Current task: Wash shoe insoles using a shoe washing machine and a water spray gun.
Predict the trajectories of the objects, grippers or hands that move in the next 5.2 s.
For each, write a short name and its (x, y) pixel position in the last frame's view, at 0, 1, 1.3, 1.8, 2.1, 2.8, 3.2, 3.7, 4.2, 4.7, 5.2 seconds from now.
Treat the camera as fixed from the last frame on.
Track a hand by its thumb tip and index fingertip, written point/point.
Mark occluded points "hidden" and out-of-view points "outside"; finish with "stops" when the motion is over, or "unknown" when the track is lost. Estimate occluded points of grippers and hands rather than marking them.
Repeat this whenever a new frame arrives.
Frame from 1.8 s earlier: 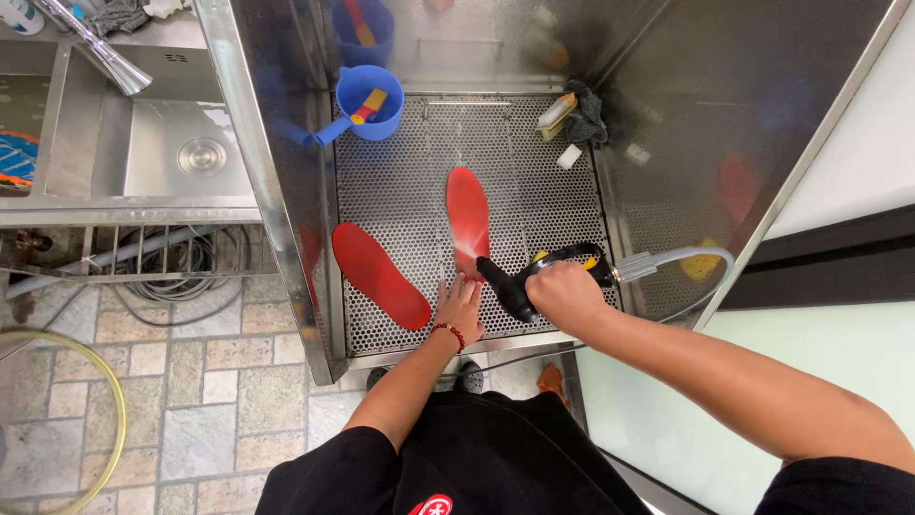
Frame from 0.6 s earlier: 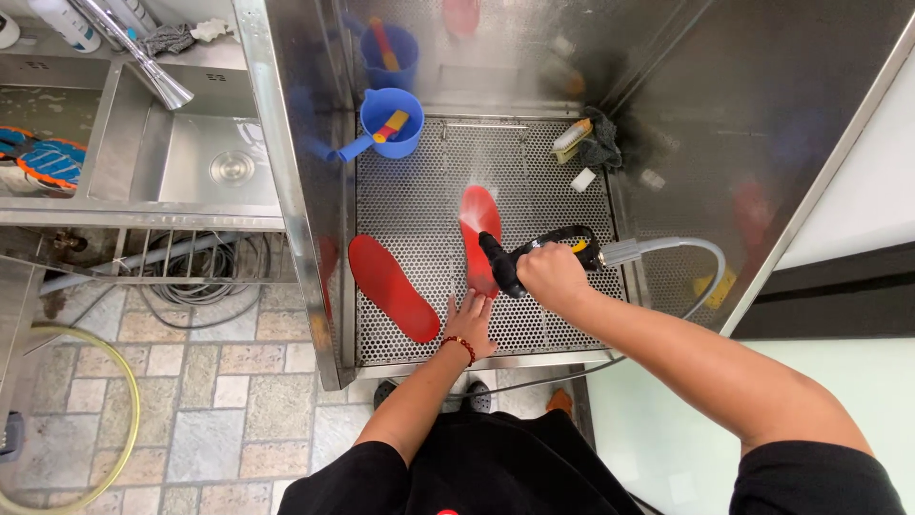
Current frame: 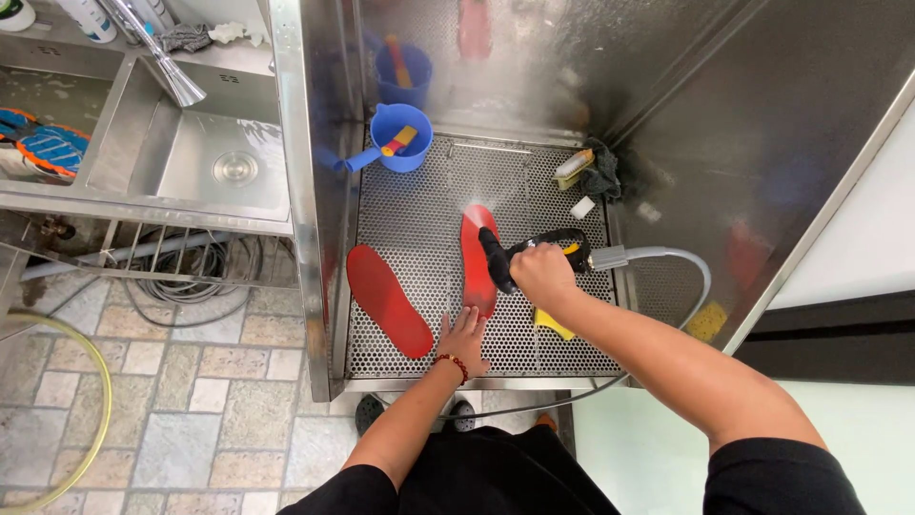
black and yellow water spray gun: (512, 260) (539, 318) (548, 319) (535, 282) (569, 313) (577, 434) (583, 407) (557, 382) (560, 383) (565, 366) (555, 343)
red shoe insole: (478, 262) (478, 262) (478, 262) (478, 262) (478, 262) (522, 262) (510, 258) (511, 253) (494, 234) stops
left hand: (486, 366)/(481, 317) (491, 363)/(489, 314) (493, 365)/(492, 317) (490, 369)/(491, 321) (488, 345)/(491, 318) (513, 244)/(533, 213) (461, 250)/(458, 257) (484, 304)/(484, 295) (487, 319)/(489, 301) (495, 318)/(498, 287) (494, 329)/(499, 290)
right hand: (529, 273)/(532, 272) (564, 335)/(565, 332) (573, 336)/(574, 334) (554, 292)/(558, 294) (596, 352)/(596, 339) (590, 476)/(598, 454) (595, 449)/(599, 427) (577, 425)/(580, 411) (564, 417)/(571, 417) (561, 399)/(569, 401) (553, 375)/(561, 380)

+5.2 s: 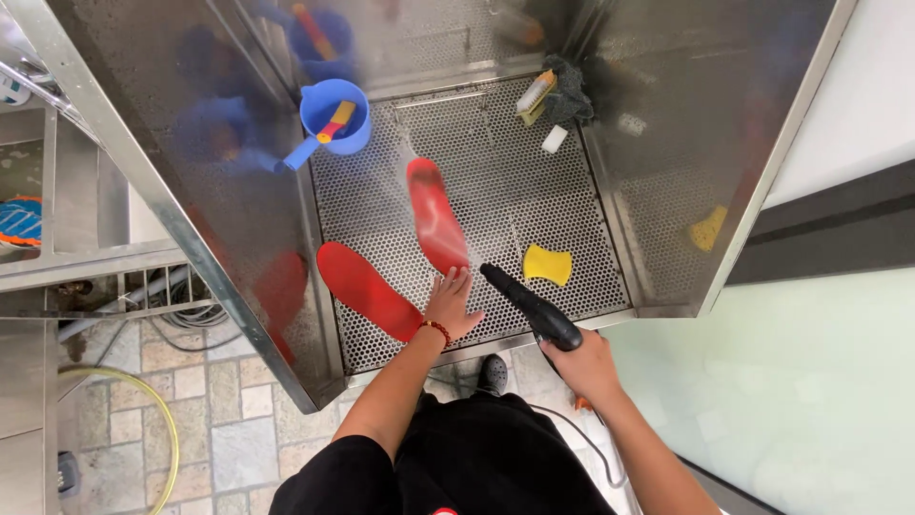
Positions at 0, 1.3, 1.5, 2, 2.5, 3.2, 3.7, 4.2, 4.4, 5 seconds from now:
black and yellow water spray gun: (535, 309) (489, 244) (489, 247) (479, 246) (485, 236) (525, 317) (525, 332) (488, 285) (484, 281) (474, 277)
left hand: (481, 313)/(469, 273) (474, 314)/(462, 276) (473, 313)/(461, 274) (473, 313)/(460, 275) (475, 314)/(463, 275) (463, 306)/(462, 275) (476, 349)/(472, 311) stops
right hand: (545, 344)/(558, 342) (501, 274)/(514, 271) (501, 276)/(513, 274) (493, 276)/(506, 273) (493, 268)/(510, 268) (531, 353)/(542, 347) (553, 349)/(554, 340) (503, 296)/(507, 294) (500, 288)/(504, 286) (491, 280)/(495, 279)

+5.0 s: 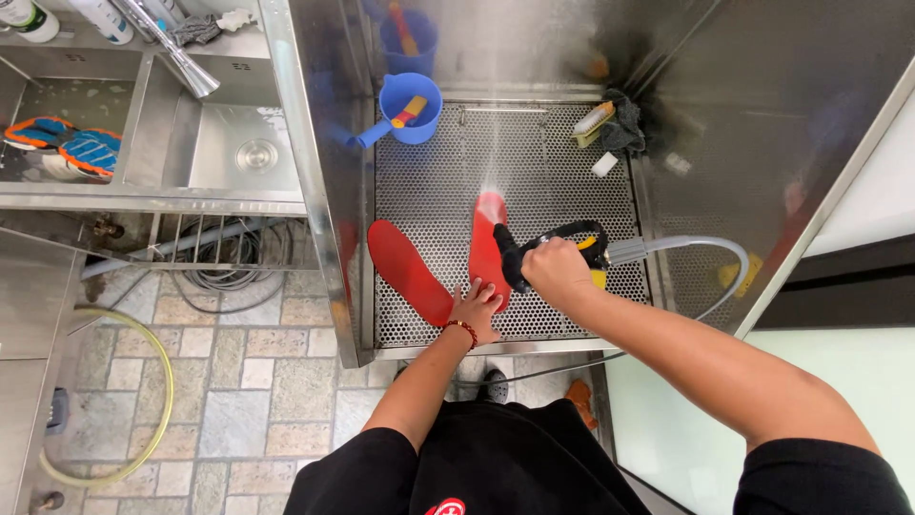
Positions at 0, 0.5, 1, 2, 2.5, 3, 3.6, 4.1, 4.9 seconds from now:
black and yellow water spray gun: (525, 257) (530, 263) (534, 261) (531, 289) (530, 268) (533, 270) (531, 282) (546, 287) (538, 298)
left hand: (496, 337)/(498, 297) (493, 338)/(498, 298) (497, 343)/(501, 301) (497, 346)/(499, 302) (501, 342)/(501, 298) (504, 345)/(507, 301) (504, 347)/(505, 303) (502, 347)/(504, 302) (513, 344)/(507, 300)
right hand: (540, 267)/(545, 266) (545, 276)/(550, 275) (549, 276)/(553, 275) (549, 299)/(553, 297) (547, 279)/(551, 274) (549, 285)/(553, 281) (548, 291)/(552, 288) (571, 296)/(572, 293) (562, 302)/(566, 300)

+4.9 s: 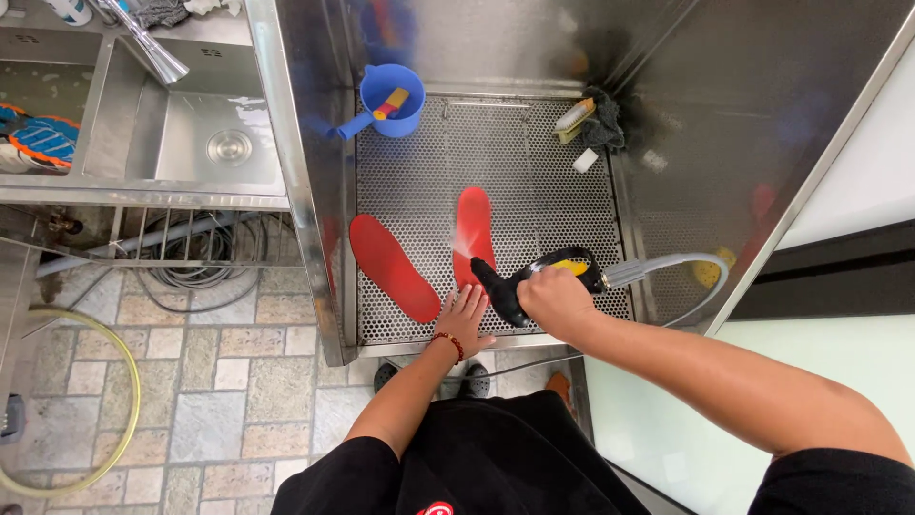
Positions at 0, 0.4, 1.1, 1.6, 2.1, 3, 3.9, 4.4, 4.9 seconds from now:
black and yellow water spray gun: (516, 292) (518, 304) (522, 292) (522, 277) (524, 279) (553, 256) (538, 282) (541, 268) (543, 258)
left hand: (492, 338)/(483, 294) (491, 337)/(482, 298) (488, 339)/(488, 305) (487, 341)/(486, 305) (484, 342)/(483, 304) (479, 336)/(481, 302) (468, 320)/(471, 283) (465, 325)/(470, 286) (460, 329)/(467, 290)
right hand: (539, 293)/(544, 291) (541, 306)/(546, 305) (547, 306)/(550, 302) (546, 286)/(549, 284) (541, 291)/(546, 291) (566, 292)/(573, 285) (536, 314)/(547, 317) (542, 301)/(554, 296) (546, 284)/(556, 289)

